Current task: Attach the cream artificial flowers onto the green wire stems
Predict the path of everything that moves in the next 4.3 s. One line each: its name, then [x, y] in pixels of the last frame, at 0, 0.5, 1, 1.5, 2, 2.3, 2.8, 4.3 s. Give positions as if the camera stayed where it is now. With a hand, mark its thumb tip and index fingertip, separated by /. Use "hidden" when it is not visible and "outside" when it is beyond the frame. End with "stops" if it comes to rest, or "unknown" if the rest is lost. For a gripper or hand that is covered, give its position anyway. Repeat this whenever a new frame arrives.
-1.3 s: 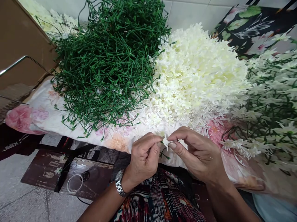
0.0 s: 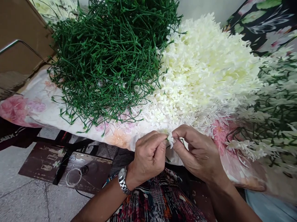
branched green wire stem: [167, 154] [173, 144] [172, 151] [186, 140] [185, 139] [184, 140] [183, 140] [171, 150]
cream artificial flower: [170, 140] [153, 129] [153, 138] [142, 137] [144, 133] [143, 133] [143, 130] [154, 132]
cream artificial flower: hidden hidden hidden hidden [165, 132] [165, 132] [165, 132] [170, 138]
left hand: [165, 140]/[171, 144] [156, 129]/[154, 131] [171, 152]/[167, 149] [162, 136]/[161, 138] [163, 135]/[163, 136] [160, 135]/[160, 136] [157, 131]/[160, 129] [170, 137]/[168, 144]
right hand: [175, 138]/[173, 140] [184, 149]/[184, 137] [179, 151]/[169, 147] [211, 135]/[205, 135] [205, 139]/[197, 139] [202, 138]/[198, 141] [206, 140]/[201, 141] [184, 138]/[180, 139]

